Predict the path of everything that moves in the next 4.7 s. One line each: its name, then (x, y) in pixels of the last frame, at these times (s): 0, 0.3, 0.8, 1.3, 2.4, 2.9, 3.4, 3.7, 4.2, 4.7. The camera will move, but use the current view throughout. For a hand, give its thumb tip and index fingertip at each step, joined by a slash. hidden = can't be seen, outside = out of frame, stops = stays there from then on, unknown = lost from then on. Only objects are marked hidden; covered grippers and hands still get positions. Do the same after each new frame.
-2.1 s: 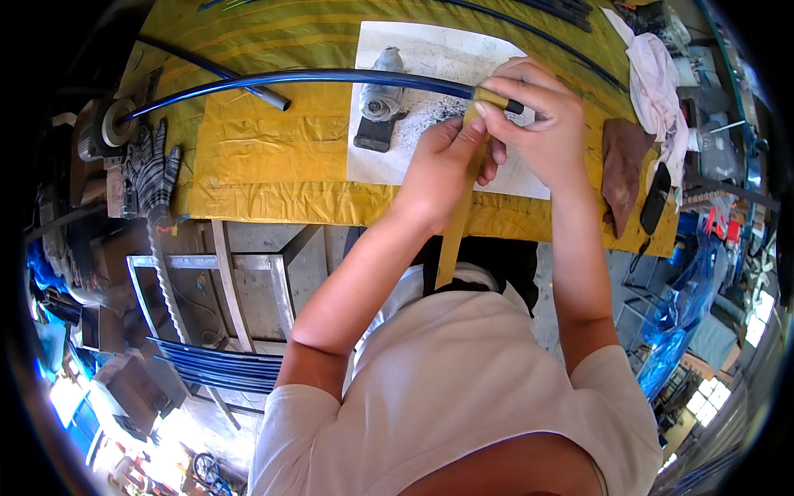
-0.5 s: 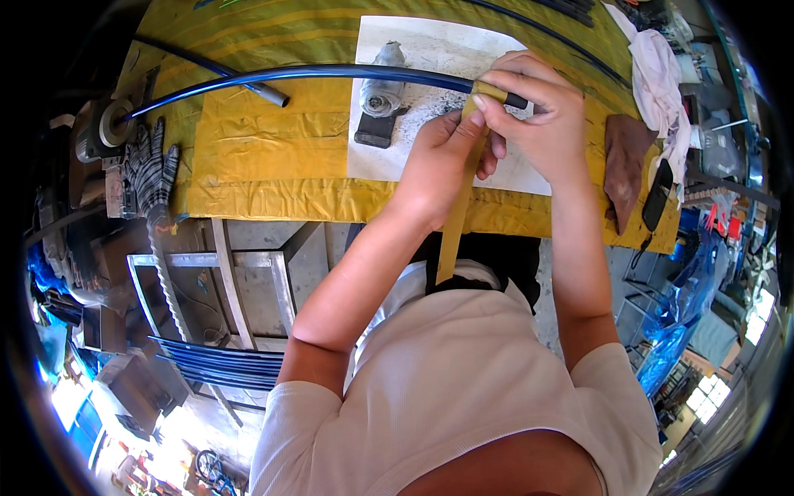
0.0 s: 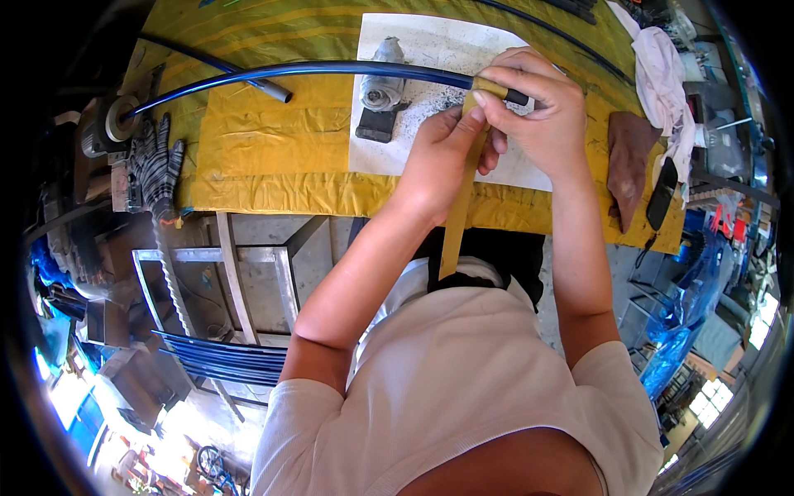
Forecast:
yellow sandpaper strip: (463, 192) (478, 196) (481, 197) (459, 189) (467, 190) (463, 193) (494, 200) (476, 196) (459, 188) (467, 192)
left hand: (479, 108)/(498, 128) (500, 114)/(516, 132) (506, 115)/(522, 136) unknown
right hand: (484, 98)/(484, 74) (504, 102)/(506, 81) (509, 103)/(510, 84) (480, 94)/(478, 75) (489, 99)/(489, 79) (479, 97)/(481, 77) (523, 104)/(525, 85) (500, 101)/(502, 81) (476, 98)/(478, 78) (486, 99)/(489, 78)

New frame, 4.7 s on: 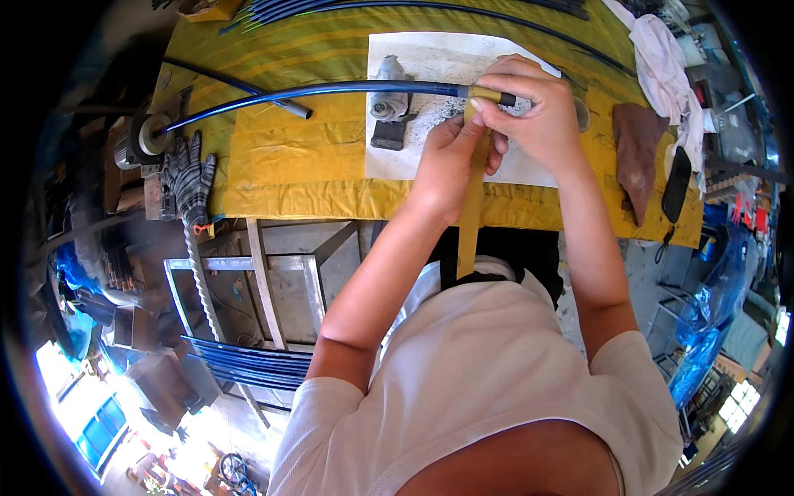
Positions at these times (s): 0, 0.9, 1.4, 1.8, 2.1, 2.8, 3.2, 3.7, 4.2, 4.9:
yellow sandpaper strip: (473, 190) (517, 196) (493, 197) (480, 197) (467, 194) (482, 196) (484, 196) (463, 188) (515, 197) (578, 172)
left hand: (481, 111)/(497, 132) (528, 117)/(542, 137) (505, 118)/(524, 139) (493, 116)/(510, 135) (478, 115)/(495, 133) (493, 117)/(509, 136) (497, 120)/(513, 136) (471, 112)/(488, 127) (520, 116)/(534, 132) (558, 109)/(570, 105)
right hand: (482, 103)/(482, 84) (511, 99)/(511, 72) (495, 108)/(500, 82) (481, 107)/(487, 93) (467, 104)/(473, 89) (485, 106)/(488, 80) (489, 107)/(492, 77) (462, 102)/(463, 70) (513, 105)/(514, 75) (573, 137)/(575, 137)

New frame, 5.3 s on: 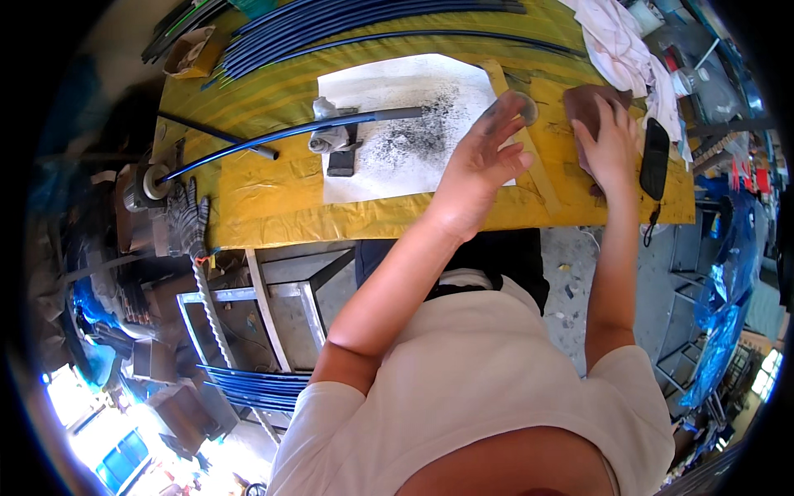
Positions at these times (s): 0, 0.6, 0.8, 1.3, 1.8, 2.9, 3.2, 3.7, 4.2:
glossy blue rod with sanded end: (288, 131) (288, 131) (288, 131) (288, 131) (290, 132) (290, 123) (321, 105) (287, 136) (291, 120)
brown cloth: (593, 122) (634, 126) (537, 119) (577, 114) (657, 124) (606, 184) (601, 141) (602, 168) (587, 151)
left hand: (533, 157)/(509, 100) (527, 161)/(525, 88) (542, 185)/(550, 120) (534, 192)/(545, 116) (207, 152)/(226, 135) (129, 135)/(138, 108) (171, 88)/(192, 70) (133, 140)/(144, 141) (146, 117)/(163, 103)
right hand: (581, 122)/(597, 96) (653, 117)/(654, 113) (573, 156)/(560, 137) (599, 100)/(593, 75) (660, 77)/(609, 83) (620, 165)/(623, 161) (656, 178)/(638, 138) (612, 156)/(616, 125) (516, 231)/(463, 161)

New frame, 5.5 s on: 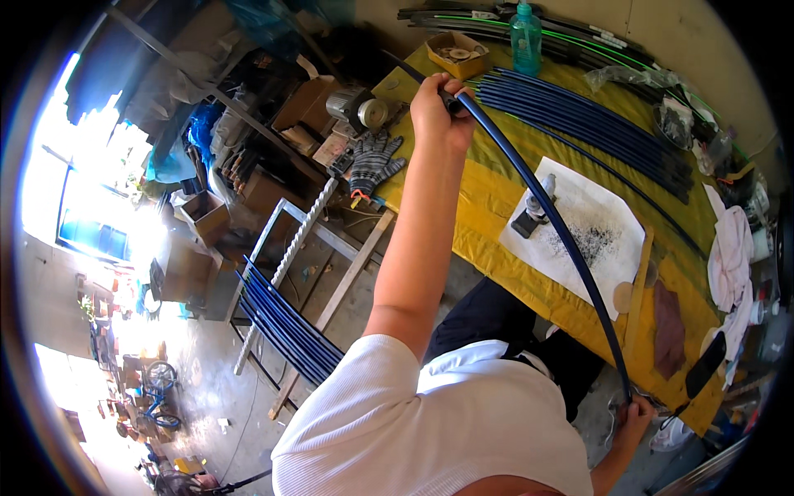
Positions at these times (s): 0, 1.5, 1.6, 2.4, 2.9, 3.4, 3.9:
glossy blue rod with sanded end: (552, 217) (639, 268) (637, 257) (586, 251) (595, 266) (596, 246) (585, 244)
dark blue tube with gray end: (412, 72) hidden hidden (435, 67) (506, 60) (456, 93) (442, 96)
left hand: (439, 73)/(444, 78) (513, 227)/(516, 209) (500, 196)/(502, 175) (484, 86)/(498, 102) (523, 95)/(545, 122) (490, 118)/(515, 120) (485, 126)/(503, 118)
right hand: (635, 401)/(631, 399) (726, 320)/(744, 293) (730, 332)/(747, 312) (619, 371)/(634, 372) (596, 395)/(600, 403) (653, 381)/(668, 376) (659, 386)/(674, 379)

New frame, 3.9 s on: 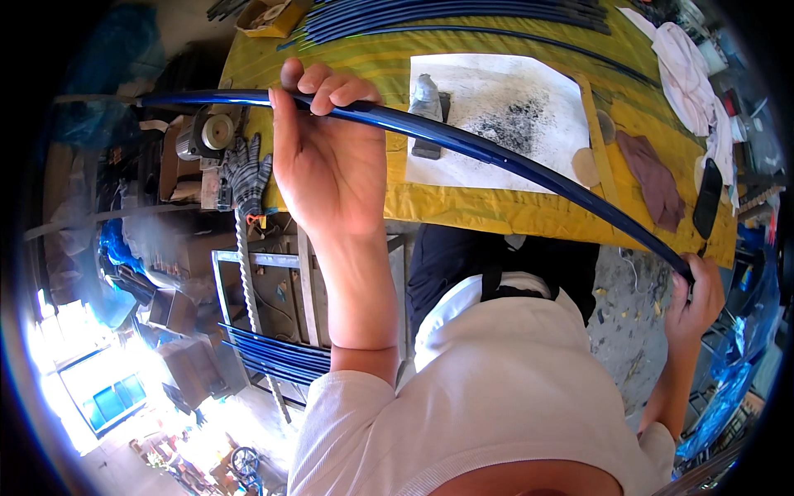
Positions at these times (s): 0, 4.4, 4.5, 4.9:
dark blue tube with gray end: (217, 97) (700, 217) (679, 179) outside
left hand: (274, 94)/(288, 67) (645, 287)/(611, 295) (636, 287)/(616, 271) (385, 150)/(405, 156)

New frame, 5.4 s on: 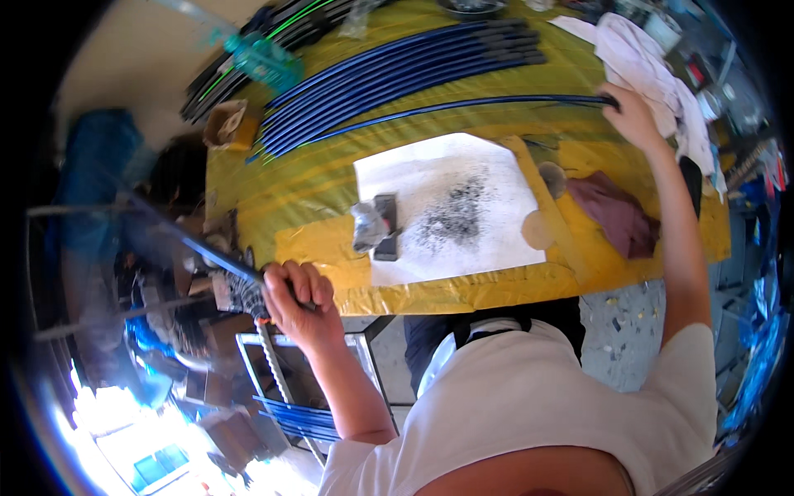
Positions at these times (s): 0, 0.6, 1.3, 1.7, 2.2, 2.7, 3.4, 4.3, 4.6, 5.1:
dark blue tube with gray end: (205, 248) (159, 267) (145, 276) (143, 285) (148, 293) (140, 336) (146, 333) (225, 365) (229, 343) (242, 360)
blue rod with green tip: (434, 108) (464, 163) (475, 212) (475, 208) (474, 207) (458, 205) (415, 290) (448, 319) (455, 315) (457, 315)
left hand: (267, 277)/(287, 277) (189, 248)/(205, 250) (163, 263)/(178, 268) (168, 269)/(183, 276) (169, 280)/(185, 283) (168, 304)/(188, 298) (182, 300)/(208, 297) (258, 339)/(300, 332) (266, 320)/(308, 319) (279, 328)/(328, 336)
right hand: (603, 107)/(604, 94) (692, 213)/(685, 226) (688, 234)/(685, 255) (688, 233)/(684, 256) (690, 233)/(685, 256) (697, 238)/(689, 244) (677, 257)/(671, 248) (519, 376)/(497, 361) (510, 374)/(502, 363) (518, 371)/(500, 367)

